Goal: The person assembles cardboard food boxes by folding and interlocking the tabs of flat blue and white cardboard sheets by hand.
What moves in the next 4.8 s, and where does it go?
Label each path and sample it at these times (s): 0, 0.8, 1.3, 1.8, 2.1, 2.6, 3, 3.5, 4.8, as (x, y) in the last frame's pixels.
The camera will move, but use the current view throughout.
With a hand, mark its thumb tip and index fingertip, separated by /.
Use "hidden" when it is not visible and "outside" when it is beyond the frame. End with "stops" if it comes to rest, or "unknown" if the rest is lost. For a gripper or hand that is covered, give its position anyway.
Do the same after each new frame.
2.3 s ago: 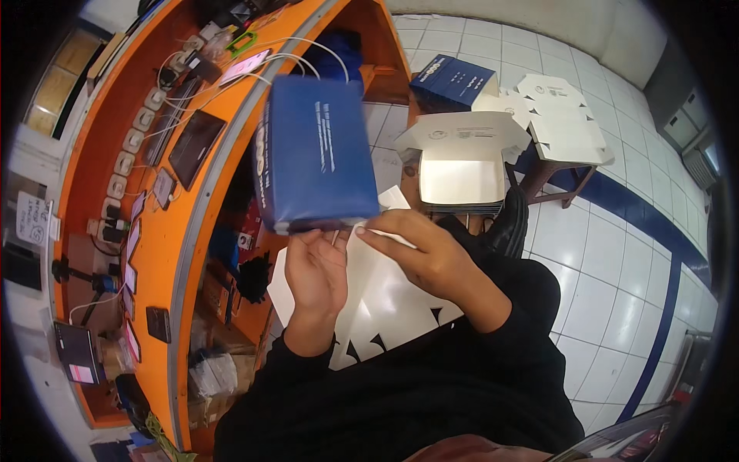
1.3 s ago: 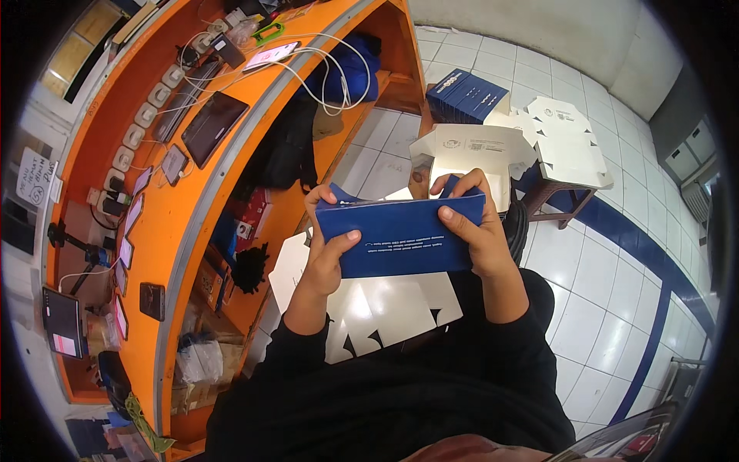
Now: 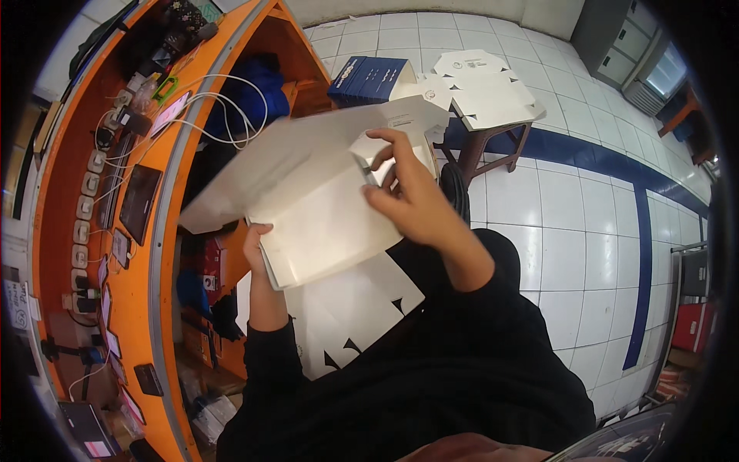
blue and white cardboard food box: (323, 208) (380, 144) (374, 154) (366, 155) (372, 155) (383, 163) (382, 160) (382, 158) (384, 149)
blue and white cardboard food box: (346, 312) (346, 312) (346, 312) (346, 312) (346, 312) (346, 312) (346, 312) (346, 312) (323, 306)
left hand: (269, 228)/(285, 196) (333, 145)/(331, 139) (330, 149)/(327, 153) (322, 157)/(323, 159) (331, 155)/(329, 158) (338, 153)/(336, 157) (342, 160)/(339, 166) (347, 165)/(342, 173) (304, 260)/(302, 248)
right hand: (377, 190)/(381, 145) (434, 115)/(416, 113) (416, 138)/(414, 136) (403, 143)/(401, 142) (412, 142)/(410, 142) (424, 142)/(424, 141) (424, 140)/(425, 141) (420, 144)/(423, 145) (345, 259)/(342, 226)

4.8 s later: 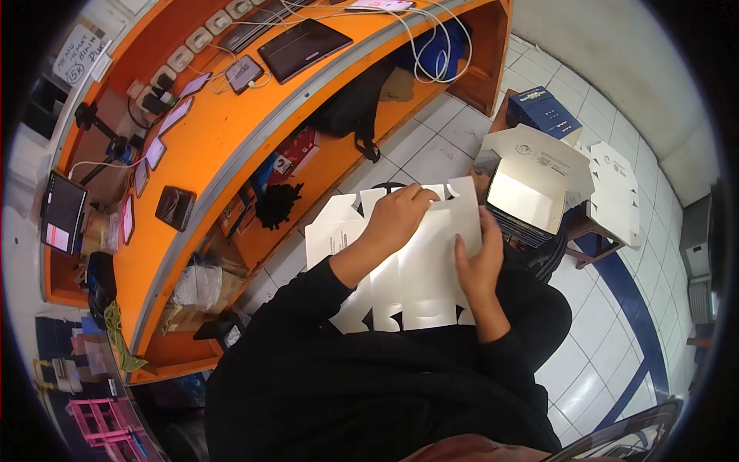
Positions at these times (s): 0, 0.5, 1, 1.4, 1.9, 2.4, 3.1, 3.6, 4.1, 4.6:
blue and white cardboard food box: (416, 260) (440, 226) (447, 174) (467, 161) (434, 174) (462, 195) (458, 226) (487, 165) (487, 256) (459, 272)
left hand: (426, 210)/(431, 200) (418, 215)/(429, 250) (424, 170)/(436, 138) (468, 193)/(474, 167) (409, 199)/(414, 169) (422, 200)/(423, 158) (437, 222)/(452, 180) (402, 201)/(377, 135) (439, 276)/(448, 246) (424, 264)/(420, 272)
right hand: (462, 235)/(483, 210) (524, 293)/(520, 275) (481, 256)/(499, 220) (471, 206)/(498, 169) (537, 205)/(536, 196) (498, 188)/(506, 165) (470, 236)/(477, 207) (576, 194)/(559, 202) (517, 248)/(528, 229) (486, 270)/(501, 249)

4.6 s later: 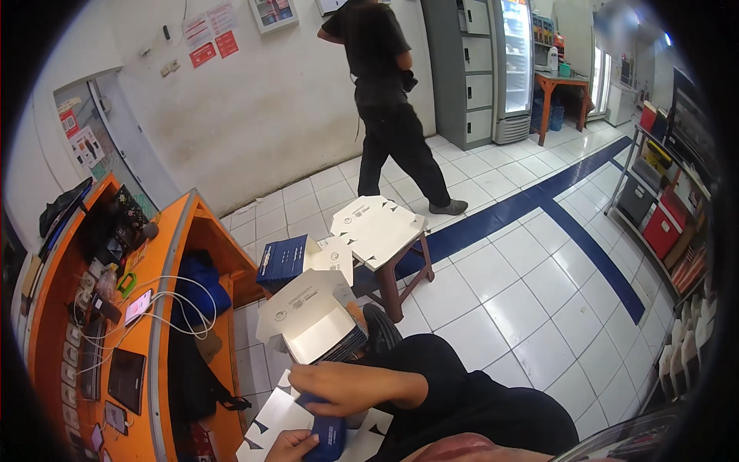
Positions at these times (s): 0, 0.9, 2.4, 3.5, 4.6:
blue and white cardboard food box: (323, 425) (301, 405) (267, 388) (301, 442) (307, 407)
left hand: (314, 439)/(321, 443) (284, 429)/(275, 422) (234, 411)/(223, 398) (242, 450)/(225, 415) (266, 448)/(261, 413)
right hand: (316, 415)/(309, 397) (285, 415)/(275, 398) (286, 385)/(281, 314) (315, 439)/(286, 411) (346, 343)/(335, 312)

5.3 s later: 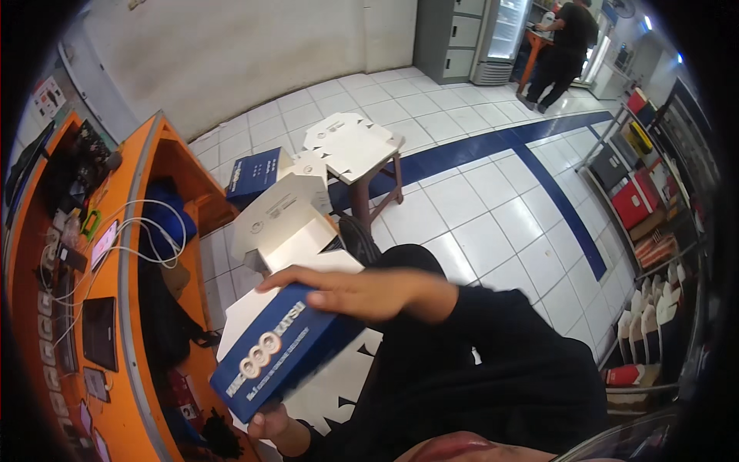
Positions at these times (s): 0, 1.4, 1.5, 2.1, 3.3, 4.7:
blue and white cardboard food box: (289, 341) (280, 334) (280, 334) (286, 375) (287, 237) (285, 242)
left hand: (241, 420)/(228, 376) (260, 350)/(270, 322) (260, 351)/(270, 322) (233, 375)/(241, 345) (251, 249)/(250, 254) (282, 264)/(268, 266)
right hand: (307, 287)/(280, 288) (363, 363)/(370, 352) (359, 360)/(366, 351) (326, 344)/(300, 306) (311, 202)/(312, 199) (308, 253)/(317, 218)

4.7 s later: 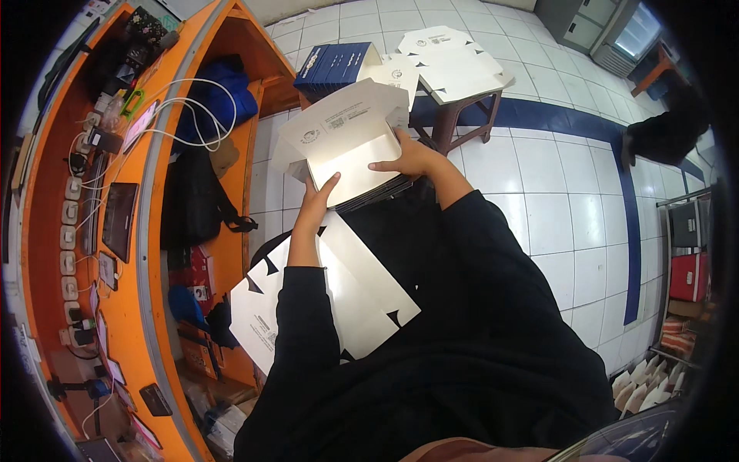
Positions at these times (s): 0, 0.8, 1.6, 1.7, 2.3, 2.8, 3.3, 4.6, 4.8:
blue and white cardboard food box: (349, 148) (306, 172) (303, 190) (303, 192) (306, 196) (310, 199) (305, 204) hidden hidden
stack of nested blue food boxes: (372, 193) (330, 235) (321, 244) (321, 246) (325, 253) (333, 254) (336, 255) (341, 43) (340, 45)
blue and white cardboard food box: (352, 289) (352, 289) (352, 289) (352, 289) (352, 289) (352, 289) (352, 289) (340, 278) (339, 286)
left hand: (337, 172)/(322, 167) (296, 247)/(263, 216) (301, 263)/(264, 230) (301, 263)/(265, 231) unknown
right hand: (371, 167)/(393, 130) (382, 221)/(379, 171) (371, 266)/(375, 243) (372, 266)/(376, 244) (366, 268)/(358, 227) (366, 260)/(361, 234) (348, 245)/(334, 195) (373, 42)/(380, 37) (346, 175)/(343, 160)

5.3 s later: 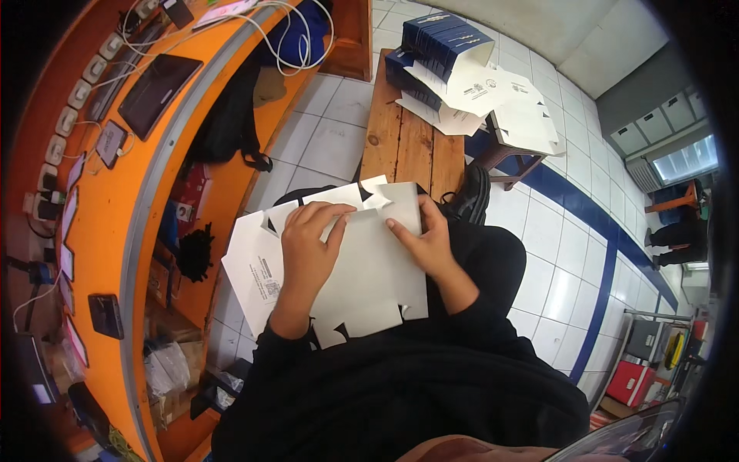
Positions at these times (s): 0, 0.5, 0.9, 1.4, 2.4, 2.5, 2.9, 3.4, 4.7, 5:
blue and white cardboard food box: (352, 266) (327, 217) (358, 165) (405, 152) (412, 235) (442, 200) (401, 164) (436, 258) (407, 283) (415, 264)
left hand: (342, 218)/(346, 211) (265, 179)/(302, 175) (336, 181)/(345, 158) (402, 206)/(404, 177) (389, 223)/(376, 173) (395, 217)/(338, 140) (374, 217)/(356, 201) (406, 267)/(407, 241) (366, 266)/(359, 258) (353, 253)/(350, 241)
right hand: (391, 223)/(396, 199) (390, 273)/(362, 277) (405, 236)/(397, 212) (414, 216)/(452, 140) (432, 218)/(429, 202) (478, 183)/(466, 179) (525, 150)/(524, 140) (453, 269)/(453, 237) (411, 279)/(412, 258) (401, 261)/(404, 237)

